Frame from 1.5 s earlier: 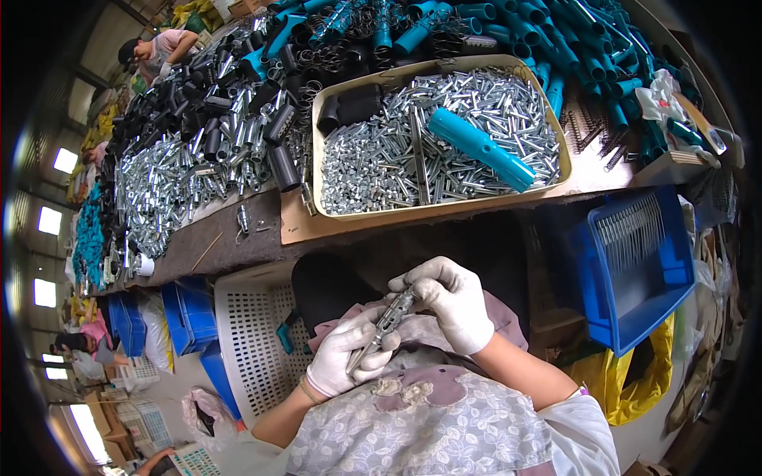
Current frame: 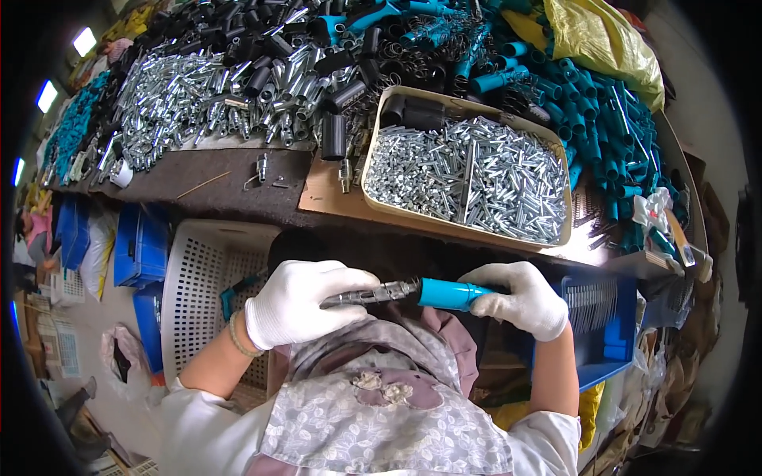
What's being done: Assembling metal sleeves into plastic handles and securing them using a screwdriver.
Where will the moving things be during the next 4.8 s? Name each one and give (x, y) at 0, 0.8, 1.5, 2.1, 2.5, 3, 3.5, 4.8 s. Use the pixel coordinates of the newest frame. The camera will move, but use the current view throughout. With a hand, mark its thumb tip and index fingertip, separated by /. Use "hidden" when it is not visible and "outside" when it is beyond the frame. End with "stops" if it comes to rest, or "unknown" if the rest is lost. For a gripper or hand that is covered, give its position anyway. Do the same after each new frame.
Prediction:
teal plastic tube housing: (455, 295) (384, 327) (309, 285) (284, 272) (323, 288) (340, 300) (346, 316) (308, 310)
metal barrel assembly: (369, 294) (337, 336) hidden hidden hidden hidden hidden hidden
left hand: (359, 312)/(369, 285) (364, 351)/(370, 312) (306, 314)/(299, 273) (276, 300)/(268, 263) (307, 308)/(312, 277) (336, 316)/(341, 286) (340, 329)/(349, 300) (294, 334)/(309, 306)
right hand: (467, 308)/(467, 290) (393, 331)/(386, 296) (304, 254)/(304, 240) (287, 191)/(293, 186) (362, 288)/(357, 279) (374, 303)/(372, 294) (362, 326)/(371, 305) (315, 335)/(319, 300)

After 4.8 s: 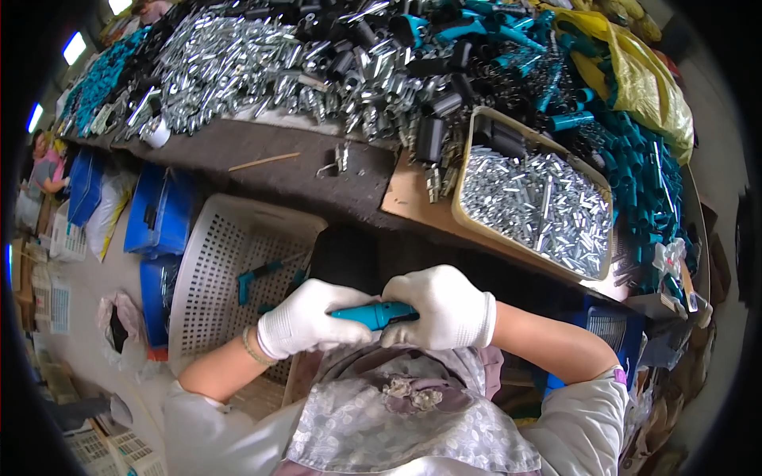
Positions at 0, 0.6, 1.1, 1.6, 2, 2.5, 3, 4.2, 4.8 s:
teal plastic tube housing: (376, 314) (418, 298) (409, 273) (379, 256) (395, 253) (426, 242) (458, 248) (371, 306) (352, 273)
shiny metal sleeve: hidden hidden hidden hidden hidden (491, 183) (510, 236) (528, 188) (528, 188)
left hand: (366, 339)/(377, 309) (398, 320)/(416, 277) (385, 309)/(389, 274) (361, 304)/(366, 262) (373, 301)/(380, 260) (404, 286)/(411, 251) (433, 299)/(438, 246) (356, 330)/(358, 289) (333, 300)/(332, 262)
right hand: (389, 341)/(394, 305) (420, 321)/(429, 289) (488, 148)/(485, 144) (370, 91)/(387, 83) (394, 88)/(389, 82) (517, 205)/(511, 165) (495, 281)/(493, 235) (378, 323)/(387, 291) (367, 170)/(371, 168)

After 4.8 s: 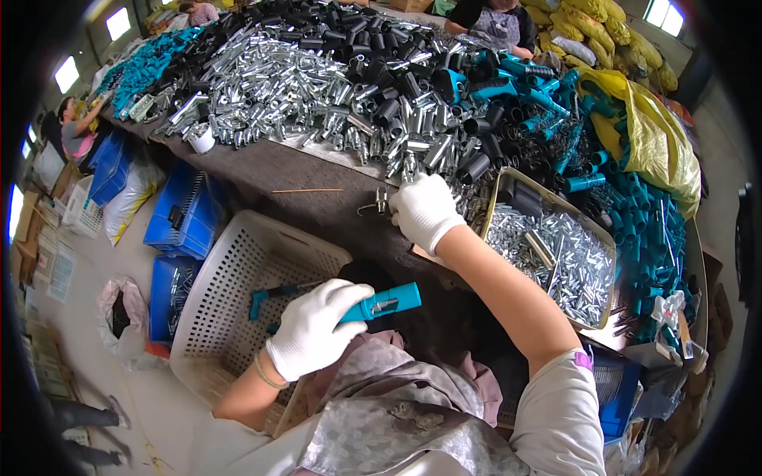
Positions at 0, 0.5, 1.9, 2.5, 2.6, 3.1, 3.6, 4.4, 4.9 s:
teal plastic tube housing: (381, 303) (408, 333) (486, 347) (475, 333) (478, 331) (475, 307) (465, 290) (392, 284) (434, 310)
metal barrel assembly: hidden hidden hidden hidden hidden hidden (428, 348) (374, 350) (393, 362)
black plastic grip sleeve: (441, 218) (441, 218) (441, 218) (441, 218) (441, 218) (441, 218) (441, 218) (433, 225) (484, 257)
left hand: (360, 325)/(366, 291) (388, 349)/(397, 316) (457, 365)/(480, 338) (454, 353)/(469, 325) (456, 352)/(471, 323) (457, 336)/(462, 298) (453, 305)/(455, 283) (371, 291)/(392, 283) (421, 321)/(427, 302)
right hand: (400, 214)/(404, 212) (453, 294)/(454, 286) (534, 307)/(541, 298) (520, 265)/(526, 263) (513, 264)/(519, 263) (507, 264)/(514, 262) (470, 304)/(478, 299) (446, 216)/(444, 210) (503, 267)/(478, 239)

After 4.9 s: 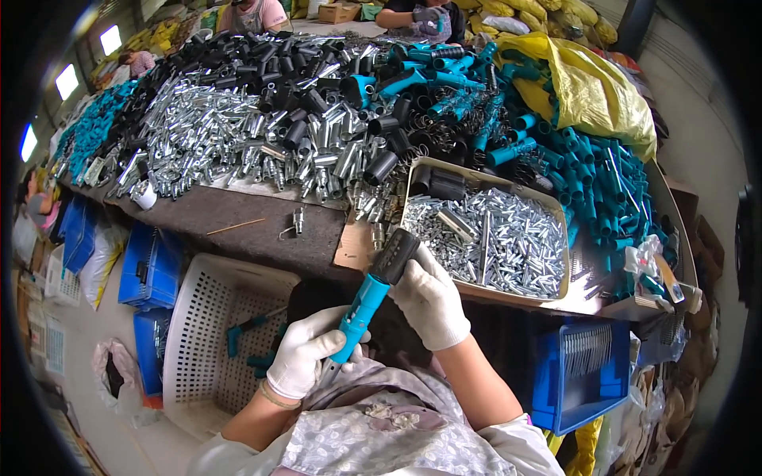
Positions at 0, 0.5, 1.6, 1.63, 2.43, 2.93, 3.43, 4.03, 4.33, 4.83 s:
teal plastic tube housing: (360, 317) (339, 342) (343, 327) (348, 328) (445, 320) (411, 327) (421, 299) (425, 291) (427, 301) (421, 297)
black plastic grip sleeve: (394, 256) (353, 302) (343, 318) (349, 319) (438, 325) (436, 319) (412, 302) (414, 295) (415, 302) (417, 308)
left hand: (343, 330)/(356, 310) (330, 323)/(354, 309) (342, 333)/(341, 330) (350, 334)/(347, 330) (458, 349)/(429, 313) (436, 349)/(429, 299) (428, 329)/(412, 285) (429, 320)/(413, 275) (424, 327)/(417, 282) (417, 326)/(412, 287)
right hand: (413, 261)/(391, 238) (358, 305)/(352, 268) (557, 257)/(557, 249) (575, 261)/(575, 254) (563, 292)/(563, 284) (461, 313)/(466, 301) (559, 149)/(567, 132) (528, 86)/(542, 91) (585, 81)/(600, 92) (552, 86)/(563, 88)

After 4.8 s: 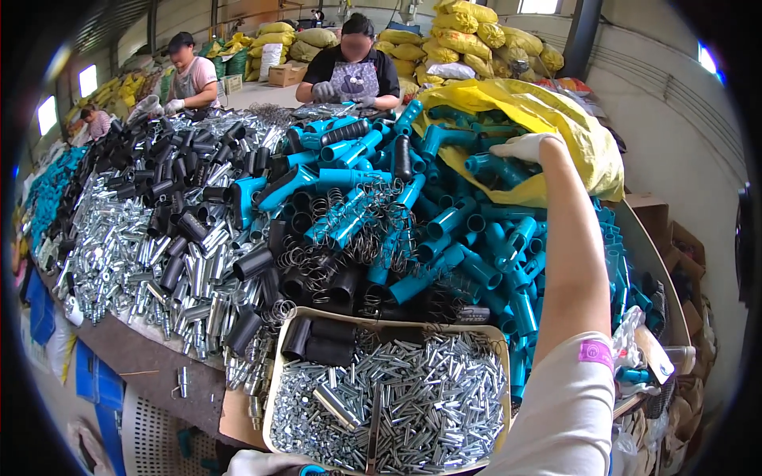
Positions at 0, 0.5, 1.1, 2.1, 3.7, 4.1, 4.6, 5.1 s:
teal plastic tube housing: (312, 471) outside outside outside hidden outside hidden hidden
teal pistol-grip handle: (491, 167) (442, 202) outside outside outside outside outside outside
teal pistol-grip handle: hidden (465, 170) (451, 291) stops
yellow woven sack: (542, 131) (546, 149) stops
left hand: outside/(304, 458) outside outside outside outside outside outside outside
right hand: (491, 149)/(507, 145) (479, 242)/(454, 200) outside/(480, 438) outside/(412, 467) outside outside outside outside

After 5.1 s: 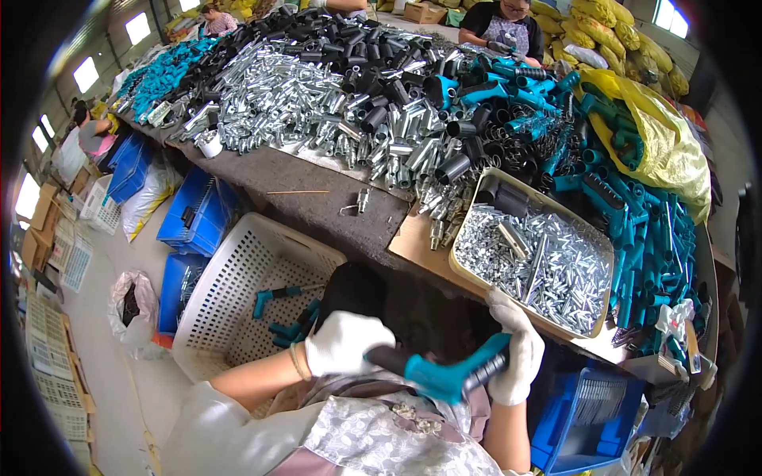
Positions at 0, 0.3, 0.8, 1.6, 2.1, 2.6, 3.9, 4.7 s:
teal plastic tube housing: hidden hidden hidden (437, 340) (445, 359) hidden hidden (501, 364)
metal barrel assembly: hidden hidden (348, 288) (422, 317) (423, 343) (433, 336) (438, 346) (545, 353)
black plastic grip sleeve: (388, 358) (385, 355) hidden hidden hidden hidden (455, 365) (464, 367)
teal pistol-grip handle: (456, 371) (458, 367) (481, 358) (497, 372) (503, 379) (520, 388) (525, 383) (424, 370)
threaded metal nozzle: hidden hidden hidden (403, 289) (403, 325) (410, 312) (419, 329) (572, 346)
left hand: (386, 356)/(389, 343) (390, 358)/(386, 343) (404, 334)/(414, 323) (385, 274)/(401, 271) (397, 327)/(414, 323) (421, 315)/(425, 312) (417, 339)/(429, 330) (392, 305)/(399, 283)
right hand: (516, 345)/(481, 322) (513, 350)/(483, 332) (412, 349)/(417, 333) (421, 345)/(434, 308) (425, 362)/(426, 339) (435, 355)/(445, 337) (435, 360)/(448, 339) (539, 361)/(525, 348)

